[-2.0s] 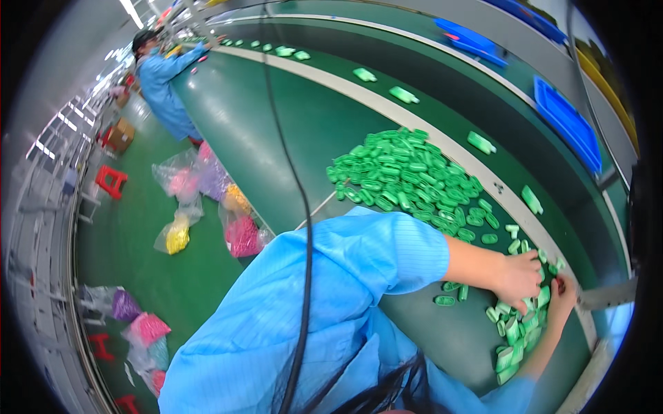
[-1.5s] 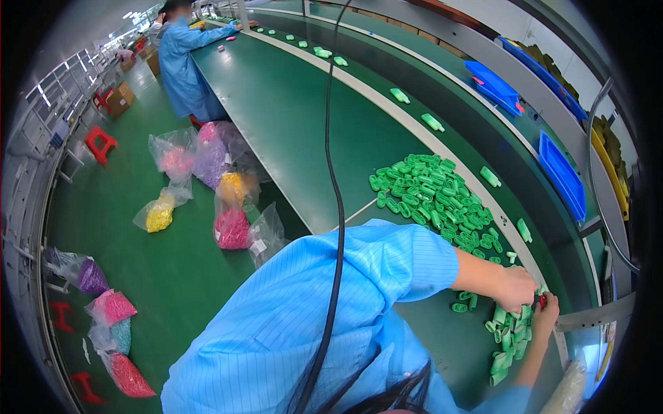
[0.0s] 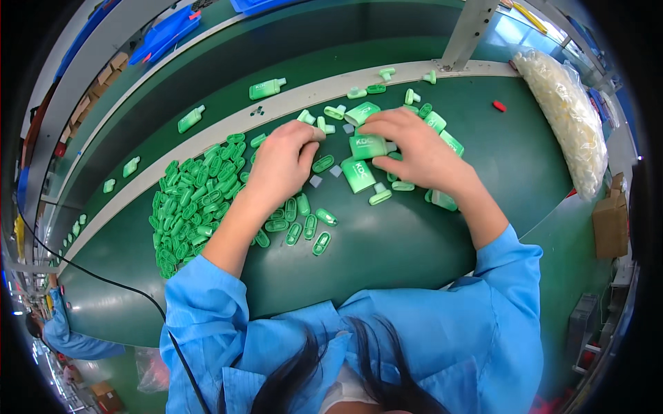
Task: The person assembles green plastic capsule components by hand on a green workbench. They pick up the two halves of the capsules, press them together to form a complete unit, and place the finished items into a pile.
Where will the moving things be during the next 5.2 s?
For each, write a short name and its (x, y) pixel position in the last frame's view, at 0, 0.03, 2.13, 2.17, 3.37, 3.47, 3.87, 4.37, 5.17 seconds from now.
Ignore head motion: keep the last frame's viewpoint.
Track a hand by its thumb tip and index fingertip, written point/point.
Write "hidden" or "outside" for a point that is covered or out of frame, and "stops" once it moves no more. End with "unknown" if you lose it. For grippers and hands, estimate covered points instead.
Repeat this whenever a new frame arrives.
green KDC shell: (368, 146) (370, 147) (314, 120) (315, 119) (312, 129) (316, 120) (281, 76) (265, 97) (265, 110)
pale green mouthpiece cap: hidden hidden (326, 116) (327, 115) (323, 133) (326, 123) (284, 47) (284, 47) (281, 94)
green oval base cap: hidden hidden (289, 123) (290, 122) (289, 131) (292, 122) (269, 72) (249, 104) (250, 117)
left hand: (314, 144)/(320, 137) (312, 143)/(319, 135) (285, 127)/(284, 117) (286, 128)/(284, 118) (289, 143)/(283, 115) (293, 137)/(287, 112) (269, 76)/(263, 69) (242, 106)/(253, 91) (263, 112)/(259, 96)
right hand: (388, 144)/(380, 123) (384, 150)/(374, 128) (310, 126)/(306, 110) (311, 126)/(307, 110) (312, 139)/(311, 119) (309, 132)/(312, 108) (359, 153)/(355, 136) (326, 56)/(329, 49) (294, 87)/(288, 88)

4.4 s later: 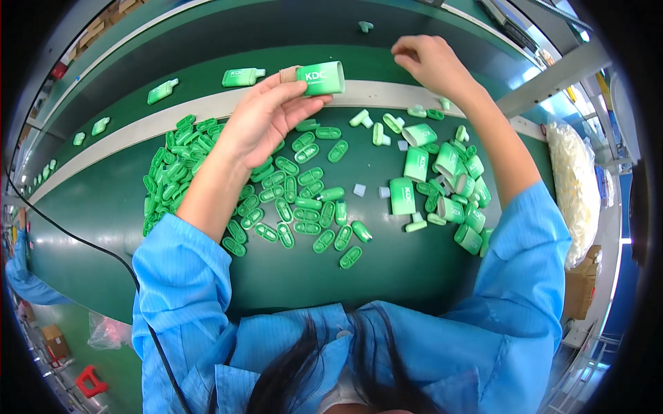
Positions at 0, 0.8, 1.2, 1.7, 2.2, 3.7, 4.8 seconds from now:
green KDC shell: (321, 79) (318, 95) (334, 116) (341, 123) (335, 123) (265, 73) (265, 73)
pale green mouthpiece cap: (365, 26) (359, 89) (363, 114) (366, 119) (361, 120) (280, 68) (280, 68)
green oval base cap: (299, 80) (297, 97) (311, 117) (321, 124) (318, 124) (251, 76) (251, 76)
green KDC shell: hidden hidden hidden hidden hidden (400, 134) (348, 120)
left hand: (302, 82)/(315, 68) (325, 99)/(322, 78) (345, 126)/(340, 98) (349, 131)/(343, 105) (341, 130)/(339, 105) (385, 144)/(382, 90) (363, 126)/(361, 107)
right hand: (396, 60)/(399, 53) (368, 85)/(355, 81) (360, 121)/(354, 106) (365, 125)/(358, 110) (355, 126)/(348, 111) (405, 154)/(399, 109) (378, 112)/(375, 103)

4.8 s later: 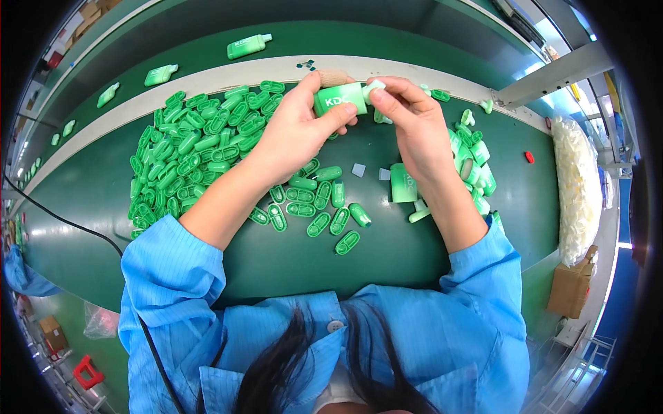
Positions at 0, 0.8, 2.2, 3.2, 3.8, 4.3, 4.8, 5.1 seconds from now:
green KDC shell: (340, 100) (345, 104) (318, 38) (230, 49) stops
pale green mouthpiece cap: (372, 90) (373, 98) (334, 34) (310, 37) stops
green KDC shell: hidden hidden (422, 147) (358, 103) (352, 103) (351, 107) (354, 111) (353, 114)
pale green mouthpiece cap: hidden hidden (395, 98) (397, 96) (381, 106) (382, 104) (385, 108) (383, 112)
left hand: (358, 108)/(354, 87) (364, 112)/(359, 92) (315, 42)/(303, 9) (367, 103)/(363, 88) (364, 114)/(362, 87) (371, 121)/(371, 97) stops
right hand: (376, 92)/(371, 82) (377, 105)/(375, 91) (425, 142)/(437, 129) (404, 99)/(408, 92) (385, 108)/(379, 102) (383, 109)/(380, 96) (387, 115)/(383, 103) (385, 120)/(382, 106)

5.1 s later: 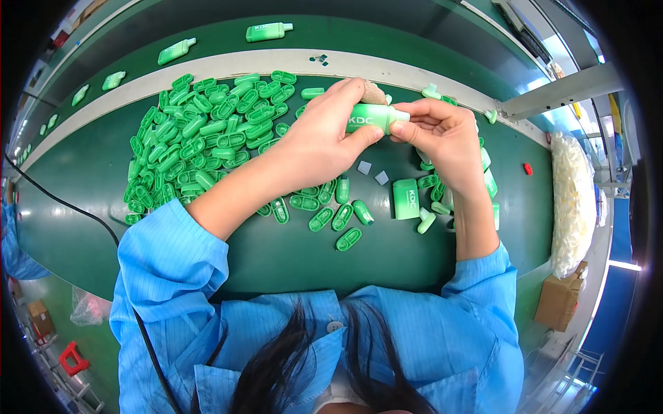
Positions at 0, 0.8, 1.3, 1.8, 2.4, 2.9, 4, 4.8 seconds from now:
green KDC shell: (369, 119) (339, 31) (313, 27) stops
pale green mouthpiece cap: (399, 118) (354, 31) (230, 28) stops
green KDC shell: hidden (433, 152) (431, 154) (403, 128) (343, 82) (360, 102) (371, 108) (347, 31)
pale green mouthpiece cap: (393, 109) (393, 109) (393, 109) (393, 109) (386, 102) (395, 104) (400, 112) (361, 40)
left hand: (378, 129)/(378, 101) (330, 26)/(326, 4) (395, 142)/(406, 126) (372, 126)/(389, 72) (354, 86)/(354, 70) (373, 108)/(368, 86) (373, 118)/(373, 92) (341, 28)/(329, 1)
right hand: (394, 124)/(391, 109) (429, 104)/(429, 96) (432, 150)/(445, 140) (407, 136)/(410, 102) (383, 114)/(402, 104) (388, 107)/(391, 99) (394, 116)/(392, 103) (436, 132)/(435, 129)

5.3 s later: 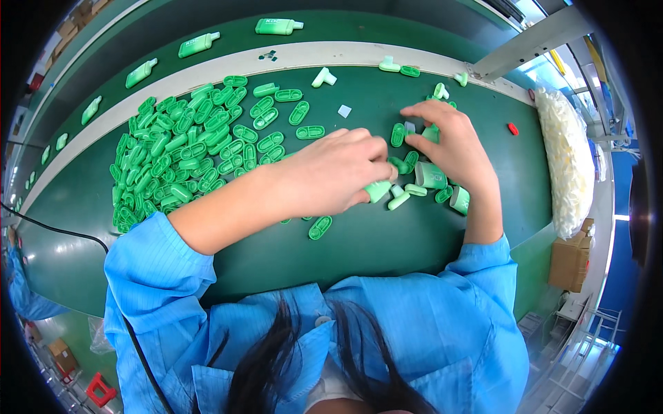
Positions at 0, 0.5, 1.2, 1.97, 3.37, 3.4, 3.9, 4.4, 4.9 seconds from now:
green KDC shell: (377, 186) (292, 75) (304, 94) (300, 96) (254, 33) stops
pale green mouthpiece cap: (323, 78) (325, 77) (335, 83) (331, 89) (273, 30) stops
green KDC shell: hidden hidden hidden hidden (424, 175) (424, 175) (434, 173) (379, 163) (320, 84)
pale green mouthpiece cap: (390, 65) hidden hidden hidden (388, 62) (398, 60) (464, 91) (408, 47) (366, 81)
left hand: (362, 199)/(388, 173) (307, 68)/(306, 55) (321, 105)/(320, 79) (317, 106)/(316, 82) (300, 45)/(304, 31) (311, 57)/(318, 46) (413, 183)/(422, 170) (369, 177)/(384, 145) (328, 95)/(323, 73)
right hand: (413, 137)/(410, 113) (347, 89)/(344, 72) (339, 90)/(333, 78) (333, 97)/(329, 82) (392, 69)/(394, 58) (397, 67)/(400, 57) (463, 91)/(464, 84) (407, 56)/(410, 41) (371, 83)/(366, 71)

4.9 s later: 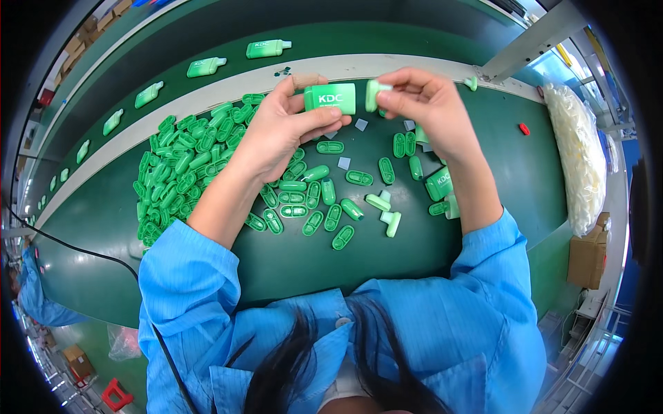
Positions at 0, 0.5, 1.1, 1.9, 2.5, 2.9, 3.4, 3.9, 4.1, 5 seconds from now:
green KDC shell: (330, 99) (337, 111) (345, 118) (329, 43) (311, 47) stops
pale green mouthpiece cap: (375, 94) (370, 106) (373, 111) (344, 40) (323, 44) stops
green KDC shell: hidden hidden hidden (428, 123) (405, 111) (351, 101) (352, 105) (359, 110) (356, 105) (336, 40)
pale green mouthpiece cap: hidden hidden hidden (443, 83) (441, 83) (400, 77) (381, 101) (384, 106) (384, 101) (354, 42)
left hand: (339, 111)/(333, 88) (356, 122)/(346, 106) (362, 129)/(355, 112) (323, 43)/(316, 18) (410, 126)/(413, 96) (361, 108)/(357, 88) (368, 113)/(362, 95) (371, 118)/(365, 97) (373, 110)/(370, 85) (452, 116)/(437, 95)
right hand: (380, 96)/(374, 83) (369, 108)/(363, 97) (374, 116)/(368, 104) (465, 75)/(461, 72) (448, 82)/(451, 78) (409, 82)/(412, 73) (384, 104)/(378, 93) (383, 112)/(380, 99) (385, 107)/(379, 91) (477, 79)/(479, 66)

